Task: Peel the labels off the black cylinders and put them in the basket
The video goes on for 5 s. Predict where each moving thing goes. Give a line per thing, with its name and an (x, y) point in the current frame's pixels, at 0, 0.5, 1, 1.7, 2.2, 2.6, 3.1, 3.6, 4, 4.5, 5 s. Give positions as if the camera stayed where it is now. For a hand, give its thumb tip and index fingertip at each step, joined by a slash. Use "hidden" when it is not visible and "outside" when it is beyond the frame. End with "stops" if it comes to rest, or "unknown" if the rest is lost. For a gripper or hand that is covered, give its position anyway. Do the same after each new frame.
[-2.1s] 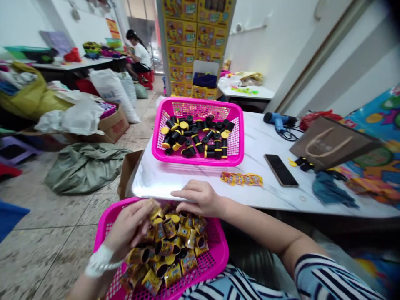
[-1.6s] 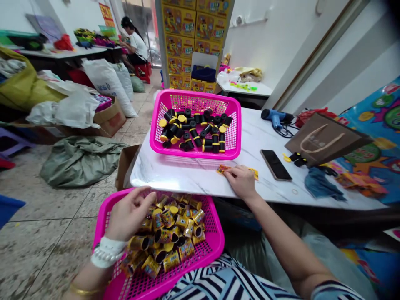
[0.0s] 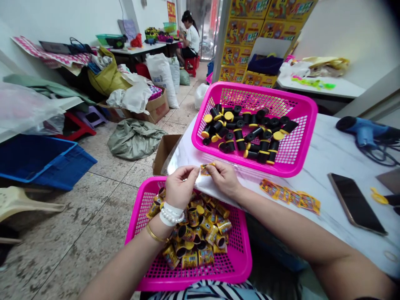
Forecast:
yellow printed label sleeve: (205, 169) (198, 168) (200, 168) (196, 170) (189, 164) (192, 167) (194, 169) (197, 166) (194, 168) (200, 166) (202, 163)
black cylinder with yellow cap: hidden hidden hidden (217, 142) (208, 167) (211, 157) (205, 168) (209, 166) (196, 169) (199, 167) (200, 165)
left hand: (199, 169)/(199, 170) (195, 169)/(194, 169) (200, 171)/(197, 170) (195, 170)/(195, 170) (190, 167)/(188, 166) (189, 169)/(188, 168) (192, 167)/(191, 167) (195, 169)/(193, 164) (203, 171)/(200, 167) (201, 171)/(200, 165) (201, 171)/(199, 161)
right hand: (206, 166)/(207, 175) (205, 168)/(208, 175) (201, 174)/(201, 178) (218, 146)/(219, 142) (210, 174)/(202, 163) (212, 163)/(212, 152) (204, 174)/(206, 162) (204, 175)/(209, 162) (200, 178)/(198, 163) (204, 174)/(203, 166) (205, 169)/(204, 161)

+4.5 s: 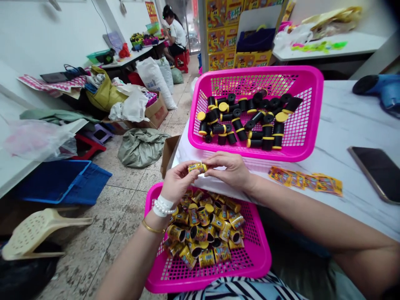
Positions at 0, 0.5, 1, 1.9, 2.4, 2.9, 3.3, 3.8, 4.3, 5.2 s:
yellow printed label sleeve: (196, 168) (196, 165) (199, 167) (199, 165) (187, 216) (199, 232) (209, 237) (205, 237) (208, 231) (213, 228)
black cylinder with yellow cap: (198, 168) (199, 165) (201, 167) (202, 164) (189, 216) (201, 236) (211, 240) (206, 239) (210, 233) (214, 230)
left hand: (201, 172)/(200, 165) (201, 171)/(198, 162) (198, 164)/(200, 167) (206, 165)/(206, 165) (181, 210)/(192, 216) (202, 236)/(203, 251) (210, 236)/(210, 255) (210, 236)/(210, 267) (212, 231)/(219, 263) (220, 239)/(219, 236)
right hand: (204, 175)/(202, 166) (204, 169)/(203, 161) (205, 173)/(203, 166) (207, 163)/(202, 158) (193, 223)/(186, 210) (207, 245)/(205, 243) (218, 247)/(212, 242) (215, 245)/(213, 243) (218, 243)/(214, 238) (223, 237)/(220, 232)

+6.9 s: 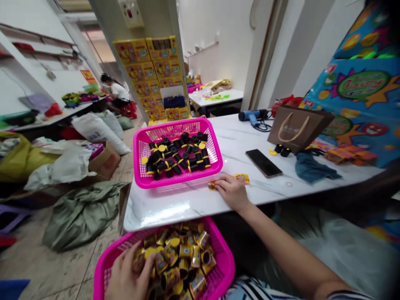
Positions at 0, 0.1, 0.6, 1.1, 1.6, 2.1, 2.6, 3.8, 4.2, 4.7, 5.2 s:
yellow printed label sleeve: (212, 184) (212, 183) (170, 201) (168, 197) (171, 198) (166, 202) (177, 224) (174, 246) (170, 248) (159, 257) (145, 243)
yellow printed label sleeve: hidden hidden hidden (170, 203) (179, 206) stops
left hand: (152, 255)/(145, 247) (153, 255)/(144, 244) (174, 202)/(175, 203) (167, 196)/(170, 200) (165, 197)/(170, 201) (160, 206)/(162, 204) (162, 241)/(162, 234) (155, 251)/(157, 257) (166, 256)/(168, 253) (161, 254)/(165, 264) (139, 244)/(144, 241)
right hand: (217, 183)/(214, 183) (217, 183)/(214, 184) (178, 208)/(174, 202) (166, 197)/(171, 201) (179, 196)/(185, 202) (182, 196)/(184, 197) (174, 218)/(180, 224) (176, 234)/(182, 244) (173, 244)/(177, 253) (163, 204)/(172, 209) (159, 177)/(154, 170)

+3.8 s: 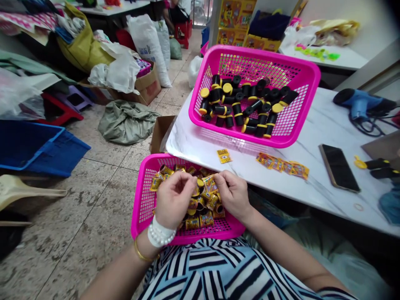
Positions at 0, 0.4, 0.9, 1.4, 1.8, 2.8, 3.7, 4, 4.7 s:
yellow printed label sleeve: (210, 184) (206, 184) (195, 184) (186, 167) (184, 167) (189, 166) (186, 156) (191, 157) (198, 146)
black cylinder with yellow cap: hidden hidden hidden (219, 109) (205, 150) (198, 164) (192, 155) (196, 156) (201, 146)
left hand: (197, 178)/(196, 184) (203, 188)/(203, 186) (200, 184)/(196, 191) (181, 165)/(184, 166) (181, 166)/(181, 165) (185, 162)/(188, 163) (195, 155)/(194, 157) (195, 153)/(195, 156) (204, 150)/(202, 142)
right hand: (216, 176)/(216, 187) (211, 182)/(210, 191) (216, 143)/(220, 153) (216, 115)/(213, 104) (205, 153)/(202, 146) (201, 168)/(197, 158) (195, 164)/(193, 152) (200, 162)/(196, 149) (205, 152)/(205, 145)

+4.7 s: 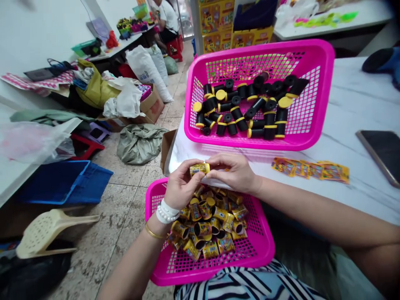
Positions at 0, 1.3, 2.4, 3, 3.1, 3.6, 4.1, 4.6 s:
yellow printed label sleeve: (198, 169) (188, 212) hidden hidden hidden hidden hidden hidden
black cylinder with yellow cap: (201, 169) (194, 214) hidden hidden hidden hidden hidden hidden
yellow printed label sleeve: (225, 177) (225, 177) (227, 175) (207, 194) (192, 202) (210, 204) (204, 213) (196, 210)
left hand: (205, 174)/(203, 164) (192, 210)/(196, 214) (211, 187)/(206, 183) (203, 186)/(209, 187) (197, 200)/(206, 200) (197, 209)/(204, 206) (198, 203)/(200, 207) (203, 209)/(205, 206)
right hand: (206, 176)/(205, 167) (201, 219)/(190, 210) (230, 166)/(228, 165) (226, 177)/(219, 169) (216, 185)/(209, 182) (223, 189)/(227, 202) (220, 197)/(223, 208) (211, 205)/(210, 213)

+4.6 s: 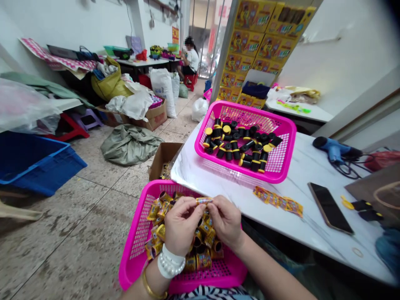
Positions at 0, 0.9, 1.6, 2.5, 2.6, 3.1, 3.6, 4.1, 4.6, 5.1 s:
yellow printed label sleeve: (204, 200) (189, 199) (201, 181) (204, 186) (205, 185) (206, 188) (202, 191) (205, 176) (211, 175) (213, 173)
black cylinder with yellow cap: hidden (228, 156) (218, 176) (215, 185) (216, 185) (217, 191) (214, 190) (211, 176) (213, 175) (214, 174)
left hand: (204, 205)/(204, 205) (189, 197)/(191, 199) (203, 182)/(201, 182) (204, 183)/(203, 184) (205, 183)/(205, 183) (206, 184)/(207, 191) (210, 195)/(209, 192) (214, 176)/(214, 175) (219, 180)/(217, 172) (213, 163)/(213, 173)
right hand: (209, 205)/(207, 212) (228, 157)/(230, 152) (220, 182)/(221, 169) (214, 191)/(215, 181) (215, 190)/(216, 181) (215, 197)/(219, 188) (217, 196)/(215, 183) (215, 181)/(213, 173) (217, 180)/(215, 174) (218, 174)/(217, 173)

